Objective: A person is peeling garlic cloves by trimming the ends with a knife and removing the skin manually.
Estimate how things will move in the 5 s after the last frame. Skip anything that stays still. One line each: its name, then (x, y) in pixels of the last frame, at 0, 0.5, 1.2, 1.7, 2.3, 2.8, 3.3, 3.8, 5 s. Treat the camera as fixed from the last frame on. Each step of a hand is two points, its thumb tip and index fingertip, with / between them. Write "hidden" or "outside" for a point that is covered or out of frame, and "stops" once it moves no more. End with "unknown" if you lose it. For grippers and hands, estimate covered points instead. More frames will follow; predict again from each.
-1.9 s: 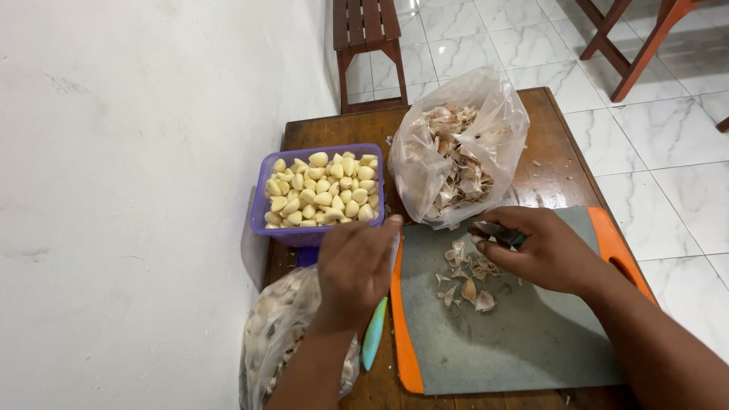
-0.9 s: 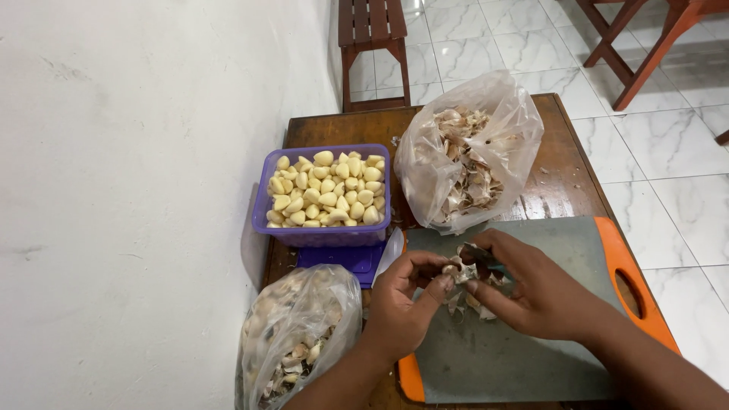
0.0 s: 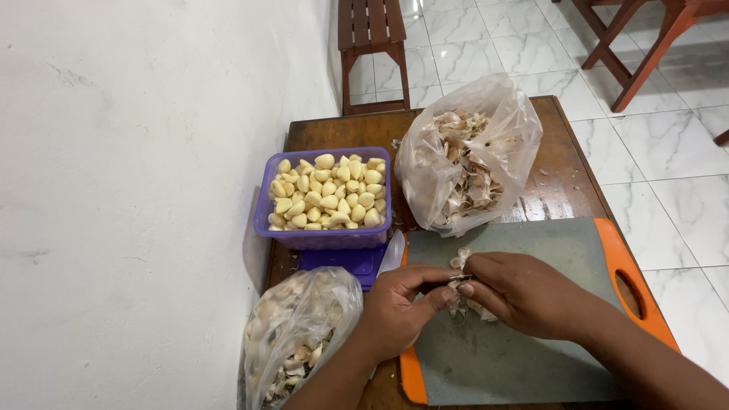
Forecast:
small knife with dark teal handle: (467, 277) (469, 281) (474, 269) (465, 278) (480, 269) (480, 268) (485, 268) (485, 271) (503, 253)
small garlic clove: (454, 285) (450, 281) (446, 272) (455, 287) (432, 264) (448, 281) (453, 279) (453, 279) (432, 262)
left hand: (452, 291)/(459, 273) (447, 286)/(456, 273) (440, 277)/(445, 260) (454, 295)/(459, 278) (424, 268)/(428, 252) (439, 287)/(440, 275) (448, 285)/(444, 276) (449, 283)/(454, 267) (424, 266)/(438, 249)
right hand: (464, 291)/(479, 293) (464, 292)/(457, 305) (468, 280)/(481, 289) (466, 288)/(484, 300) (474, 284)/(474, 283) (458, 278)/(460, 276) (469, 272)/(467, 280) (466, 277)/(467, 289) (487, 268)/(476, 271)

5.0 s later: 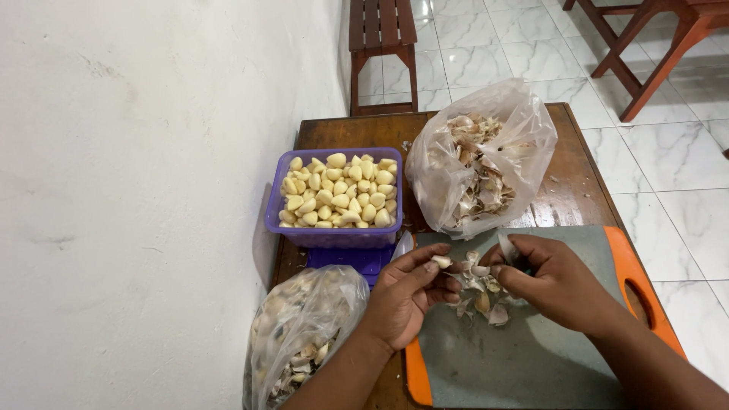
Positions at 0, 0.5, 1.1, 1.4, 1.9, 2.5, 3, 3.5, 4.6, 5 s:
small knife with dark teal handle: (514, 255) (504, 264) (485, 268) (482, 271) (485, 292) (488, 273) (480, 276) (490, 288) (480, 275) (483, 279)
small garlic clove: (442, 262) (454, 274) (463, 278) (465, 280) (454, 272) (453, 269) (462, 285) (469, 295) (466, 284) (465, 292)
left hand: (434, 265)/(448, 249) (450, 280)/(460, 263) (457, 285)/(454, 245) (456, 285)/(462, 252) (450, 278)/(453, 254) (448, 282)/(442, 270) (458, 293)/(455, 255) (467, 310)/(465, 269) (455, 285)/(454, 253) (465, 300)/(468, 265)
right hand: (497, 269)/(486, 271) (489, 275)/(490, 280) (477, 278)/(488, 290) (480, 280)/(505, 292) (476, 297)/(507, 304) (491, 291)/(486, 289) (475, 287)/(502, 295) (481, 293)/(518, 303) (472, 288)/(494, 298) (476, 288)/(509, 302)

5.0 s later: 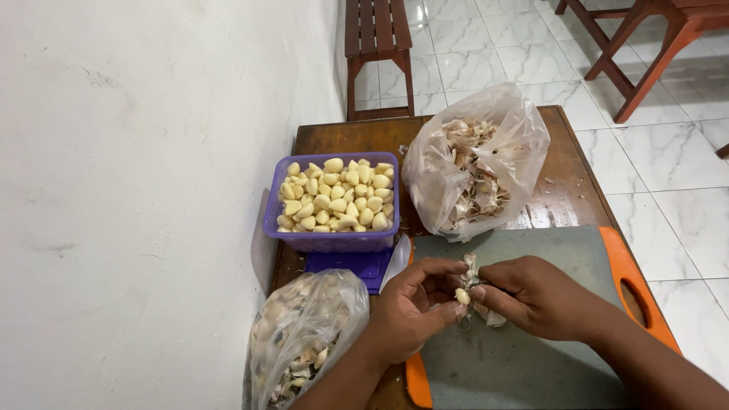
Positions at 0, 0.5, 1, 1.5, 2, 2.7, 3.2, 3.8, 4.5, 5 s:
small knife with dark teal handle: (481, 282) (492, 275) (492, 274) (499, 274) (486, 279) (470, 286) (475, 288) (494, 253) (502, 239) (500, 235)
small garlic clove: (462, 296) (451, 284) (457, 291) (454, 287) (456, 287) (460, 294) (462, 298) (353, 213) hidden hidden
left hand: (463, 304)/(465, 269) (455, 292)/(452, 260) (462, 300)/(463, 267) (460, 296)/(450, 247) (464, 295)/(449, 246) (465, 303)/(447, 243) (468, 306)/(439, 235) (346, 221)/(355, 202) (357, 190)/(358, 184) (400, 214)/(402, 191)
right hand: (473, 291)/(507, 305) (479, 291)/(473, 287) (475, 287)/(467, 286) (481, 284)/(502, 290) (476, 295)/(495, 298) (470, 296)/(494, 310) (470, 297)/(505, 313) (502, 276)/(501, 269) (501, 254)/(503, 247) (513, 239)/(497, 244)

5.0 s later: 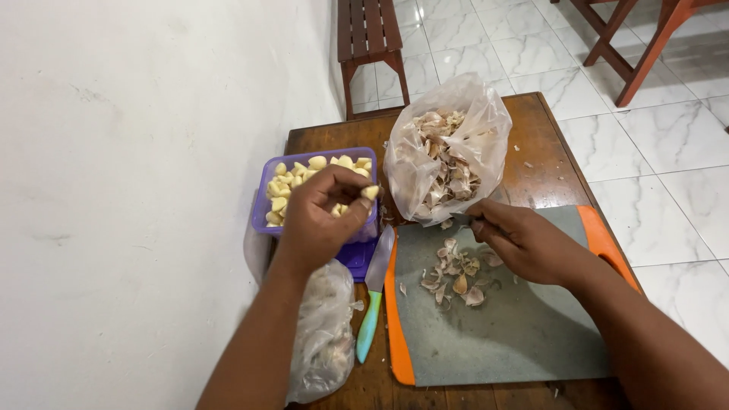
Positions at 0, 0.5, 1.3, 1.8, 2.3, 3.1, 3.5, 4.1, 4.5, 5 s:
small knife with dark teal handle: (470, 219) (467, 237) (452, 255) (473, 245) (469, 262) (463, 243) (458, 247) (458, 250) (456, 260) (462, 268)
peeled garlic clove: (369, 192) (438, 244) (437, 259) (400, 231) (339, 207) hidden hidden hidden hidden hidden
plump garlic clove: (470, 266) (470, 266) (470, 266) (470, 266) (466, 272) (446, 257) (438, 257) (436, 259) (443, 271) (447, 278)
left hand: (368, 203)/(369, 182) (433, 245)/(438, 228) (438, 263)/(444, 250) (401, 240)/(399, 225) (341, 212)/(336, 203) (430, 265)/(426, 235) (438, 267)/(434, 240) (436, 270)/(439, 240) (444, 283)/(449, 260) (446, 290)/(456, 273)
right hand: (482, 222)/(469, 228) (462, 242)/(463, 249) (451, 265)/(467, 278) (470, 259)/(481, 262) (467, 283)/(462, 271) (446, 258)/(447, 263) (443, 262)/(439, 260) (457, 260)/(471, 265) (456, 267)/(487, 276) (456, 274)/(490, 282)

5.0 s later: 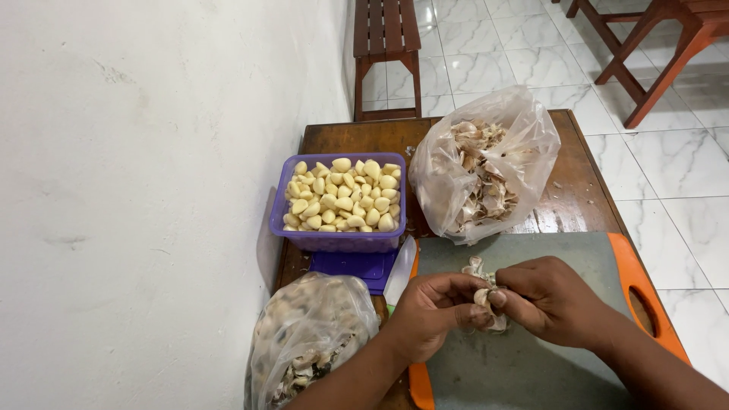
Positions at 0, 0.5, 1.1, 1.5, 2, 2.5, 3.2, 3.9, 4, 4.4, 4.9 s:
small knife with dark teal handle: (497, 287) (488, 300) (504, 270) (501, 270) (507, 269) (505, 271) (527, 258) (493, 274) (490, 274) (489, 279) (507, 284)
plump garlic clove: (482, 297) (443, 262) (465, 276) (466, 277) (473, 278) (463, 283) (447, 256) (475, 286) (476, 288) (477, 295) (465, 283)
left hand: (483, 311)/(492, 292) (440, 266)/(451, 244) (470, 287)/(461, 269) (466, 285)/(460, 272) (465, 280)/(473, 263) (460, 286)/(469, 272) (443, 267)/(450, 247) (476, 303)/(477, 271) (475, 305)/(477, 274) (478, 312)/(480, 280) (471, 301)/(469, 270)
right hand: (493, 294)/(525, 304) (481, 314)/(510, 313) (479, 279)/(482, 281) (484, 276)/(490, 286) (485, 272)/(495, 286) (490, 282)/(487, 286) (506, 276)/(514, 284) (489, 284)/(515, 302) (488, 287)/(514, 303) (487, 290)/(528, 306) (503, 290)/(539, 306)

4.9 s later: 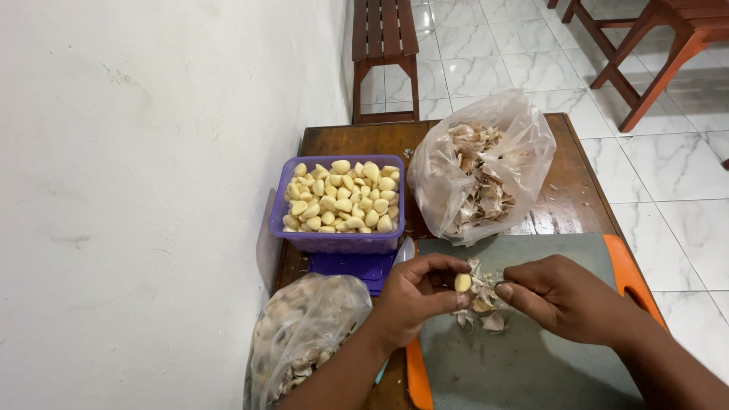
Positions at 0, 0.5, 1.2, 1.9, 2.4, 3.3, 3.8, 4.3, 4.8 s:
small knife with dark teal handle: (503, 284) (500, 277) (487, 272) (489, 280) (492, 282) (507, 274) (497, 274) (552, 258) (374, 182)
plump garlic clove: (462, 282) (455, 261) (470, 281) (477, 289) (474, 290) (463, 276) (471, 289) (510, 263) hidden
left hand: (468, 301)/(467, 270) (445, 268)/(458, 249) (460, 284)/(476, 268) (467, 292)/(484, 268) (473, 296)/(489, 265) (463, 289)/(461, 250) (473, 301)/(470, 246) (464, 292)/(478, 276) (455, 287)/(469, 271)
right hand: (500, 290)/(535, 306) (495, 291)/(494, 291) (482, 282)/(502, 300) (485, 292)/(509, 309) (491, 291)/(516, 304) (501, 287)/(490, 287) (473, 291)/(468, 272) (509, 275)/(517, 258) (381, 194)/(382, 185)

